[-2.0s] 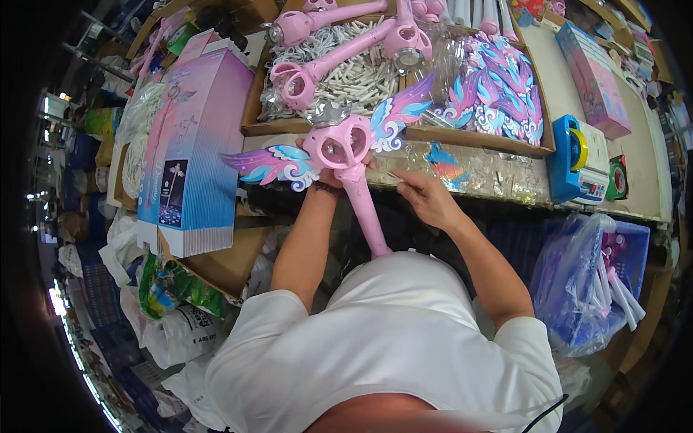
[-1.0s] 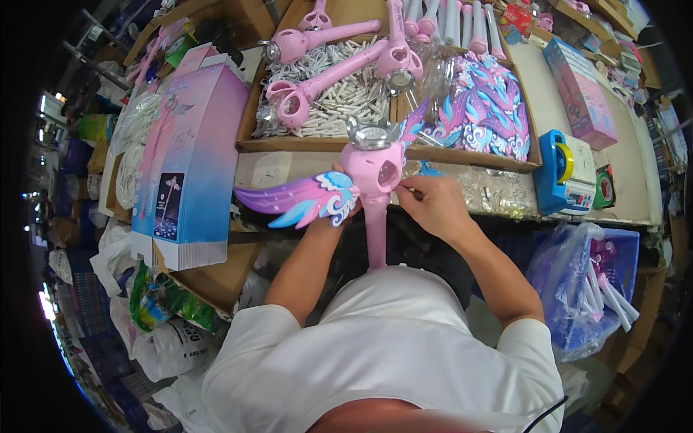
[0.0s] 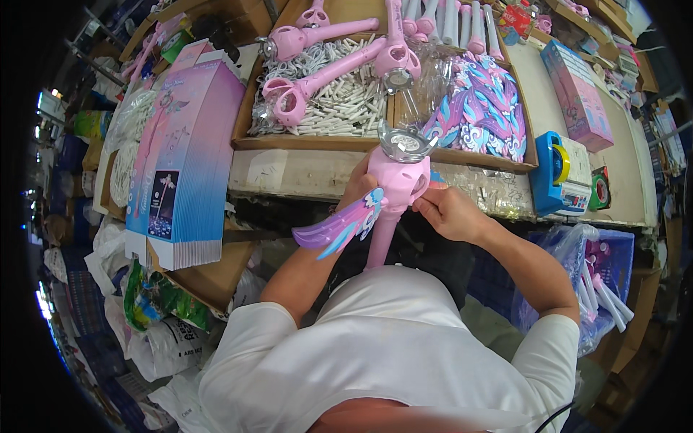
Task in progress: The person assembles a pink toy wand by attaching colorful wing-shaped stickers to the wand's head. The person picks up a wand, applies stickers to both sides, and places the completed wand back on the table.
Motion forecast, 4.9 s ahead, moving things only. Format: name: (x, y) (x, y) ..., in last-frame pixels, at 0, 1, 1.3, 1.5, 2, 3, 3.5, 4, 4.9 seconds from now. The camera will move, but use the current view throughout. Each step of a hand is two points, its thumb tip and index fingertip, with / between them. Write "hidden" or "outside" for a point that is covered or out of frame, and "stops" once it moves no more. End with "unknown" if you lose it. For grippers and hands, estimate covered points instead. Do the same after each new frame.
pink toy wand with colorful wings: (392, 204) (386, 197) (356, 187) (359, 181) (361, 182) (365, 179) (362, 181) (356, 188) (337, 192)
left hand: (384, 185)/(400, 152) (345, 166)/(386, 148) (320, 155)/(367, 153) (330, 172)/(366, 168) (368, 201)/(363, 176) (354, 189)/(369, 177) (366, 200)/(367, 183) (324, 182)/(354, 169) (311, 161)/(343, 154)
right hand: (417, 204)/(420, 207) (419, 199)/(428, 199) (376, 223)/(378, 210) (358, 235)/(359, 223) (357, 234)/(359, 223) (359, 231)/(363, 221) (358, 230)/(362, 223) (358, 238)/(355, 226) (407, 180)/(410, 167)

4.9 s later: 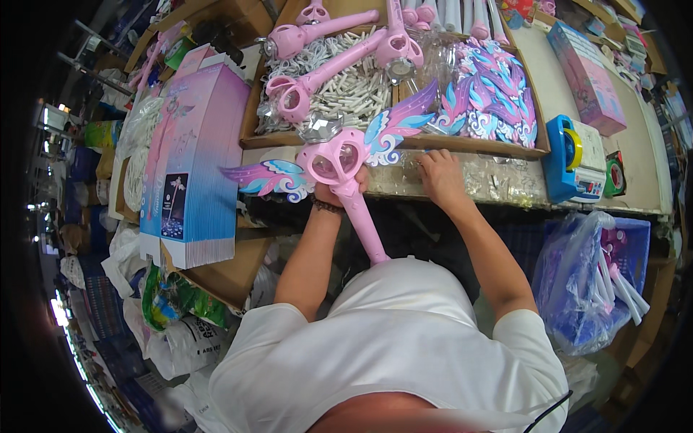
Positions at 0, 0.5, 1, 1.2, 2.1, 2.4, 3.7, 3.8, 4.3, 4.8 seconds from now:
pink toy wand with colorful wings: (344, 186) (349, 176) (364, 113) (373, 73) (395, 64) (390, 66) (380, 71) (388, 68) (398, 78) (377, 104)
left hand: (317, 156)/(348, 148) (310, 151)/(347, 138) (341, 135)/(374, 111) (391, 126)/(397, 106) (363, 77)/(399, 72) (365, 81)/(400, 66) (343, 80)/(390, 61) (346, 86)/(390, 71) (383, 100)/(398, 88) (354, 81)/(367, 63)
right hand: (416, 171)/(418, 158) (373, 200)/(366, 182) (386, 177)/(390, 156) (410, 129)/(406, 104) (434, 104)/(407, 77) (435, 93)/(414, 69) (381, 115)/(396, 88) (385, 114)/(399, 93) (405, 112)/(405, 92) (395, 137)/(384, 125)

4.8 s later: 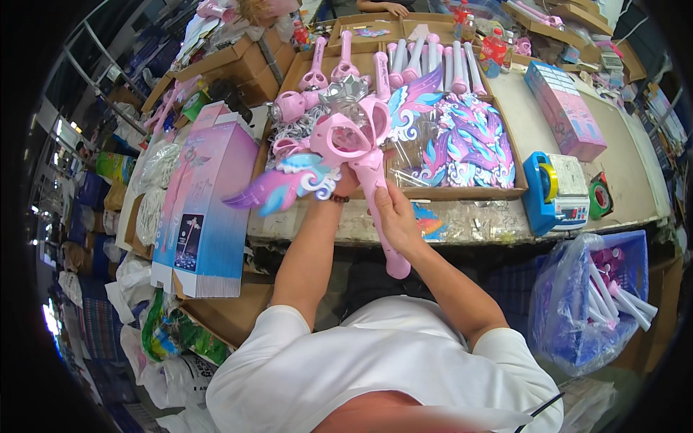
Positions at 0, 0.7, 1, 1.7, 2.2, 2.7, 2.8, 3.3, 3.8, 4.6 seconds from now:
pink toy wand with colorful wings: (366, 162) (348, 217) (339, 254) (342, 239) (334, 234) (328, 234) (331, 234) (355, 237) stops
small white-handled screwdriver: hidden (420, 204) (420, 204) (411, 201) (359, 231) (349, 228) (348, 227) (374, 223) (375, 228) (379, 234)
left hand: (347, 143)/(358, 127) (308, 185)/(328, 170) (294, 213)/(319, 198) (286, 216)/(320, 197) (280, 220)/(319, 201) (286, 218)/(324, 196) (290, 222)/(324, 196) (339, 236)/(336, 198) (344, 235)/(347, 188) (337, 233)/(348, 190)
right hand: (379, 189)/(372, 180) (360, 237)/(352, 220) (360, 258)/(355, 249) (421, 213)/(425, 208) (372, 238)/(370, 230) (359, 236)/(358, 229) (359, 236)/(357, 228) (384, 235)/(381, 225) (381, 232)/(386, 232) (383, 235)/(385, 239)

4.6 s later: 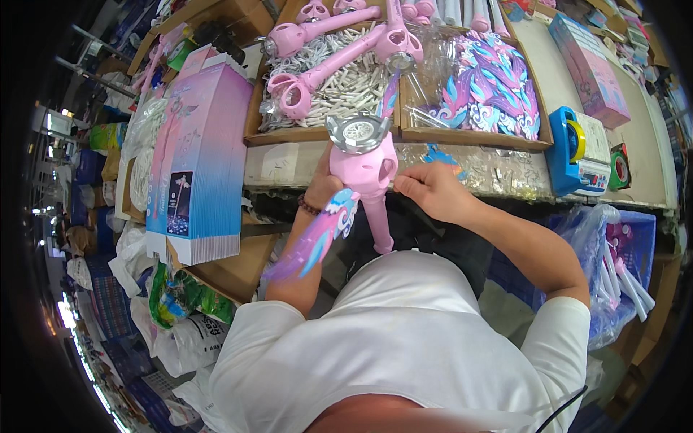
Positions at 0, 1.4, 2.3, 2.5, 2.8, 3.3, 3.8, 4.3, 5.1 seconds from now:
pink toy wand with colorful wings: (370, 189) (363, 160) (367, 160) (368, 158) (374, 162) (379, 158) (372, 165) (368, 171) (366, 143)
small white-handled screwdriver: (394, 183) (441, 153) stops
left hand: (345, 183)/(356, 130) (328, 142)/(369, 125) (342, 142)/(375, 130) (331, 127)/(361, 111) (336, 118)/(364, 101) (369, 156)/(386, 137) (309, 140)/(341, 119) (303, 141)/(348, 114) (359, 166)/(384, 133)
right hand: (398, 183)/(400, 188) (372, 178)/(364, 172) (374, 178)/(368, 175) (376, 178)/(368, 175) (379, 185)/(369, 180) (381, 177)/(374, 176) (382, 180)/(367, 180) (371, 199)/(363, 184) (376, 199)/(374, 183)

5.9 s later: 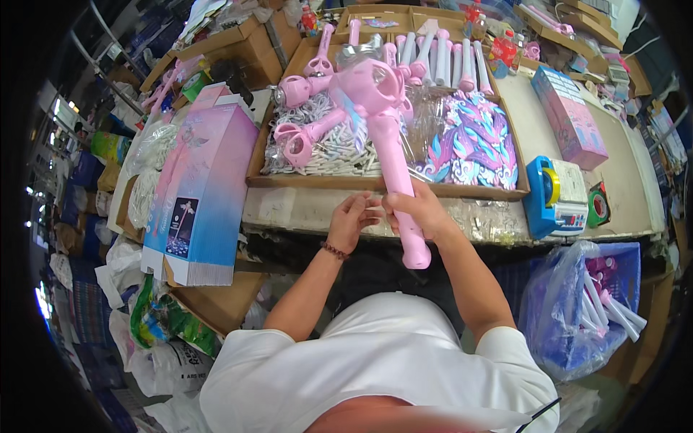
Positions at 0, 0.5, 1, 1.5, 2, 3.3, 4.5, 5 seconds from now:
pink toy wand with colorful wings: (381, 121) (378, 133) (351, 174) (374, 181) (386, 185) (352, 240) (359, 220) (355, 217)
small white-handled screwdriver: (425, 205) (425, 205) (425, 205) (425, 205) (425, 205) (425, 205) (381, 227) (382, 219)
left hand: (359, 198)/(369, 196) (351, 178)/(367, 174) (313, 143)/(348, 125) (340, 181)/(380, 173) (359, 190)/(383, 187) (292, 194)/(325, 179) (305, 185)/(356, 173) (302, 184)/(356, 174)
right hand: (383, 195)/(385, 180) (373, 202)/(379, 179) (354, 241)/(358, 217) (366, 228)/(375, 209) (375, 222)/(378, 209) (364, 253)/(360, 239) (390, 233)/(387, 230) (387, 223)/(385, 223)

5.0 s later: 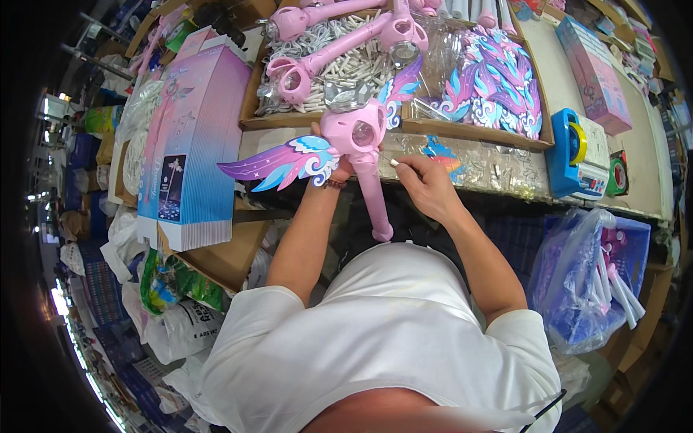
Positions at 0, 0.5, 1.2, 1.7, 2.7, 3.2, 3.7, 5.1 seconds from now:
pink toy wand with colorful wings: (363, 158) (381, 165) (387, 168) (387, 168) (365, 129) (380, 138) (398, 140) (385, 160)
small white-handled screwdriver: (393, 161) (402, 163) (409, 163) (410, 162) hidden hidden hidden hidden
left hand: (300, 123)/(362, 109) (332, 129)/(375, 111) (345, 131)/(387, 113) (346, 130)/(390, 112) (332, 104)/(364, 94) (341, 104)/(386, 100) (366, 128)/(392, 129) (350, 117)/(366, 104)
right hand: (399, 167)/(396, 165) (408, 164)/(407, 164) (411, 170)/(410, 171) (413, 168)/(414, 166) (406, 148)/(412, 132) (388, 155)/(378, 156) (404, 159)/(392, 152) (391, 182)/(379, 179)

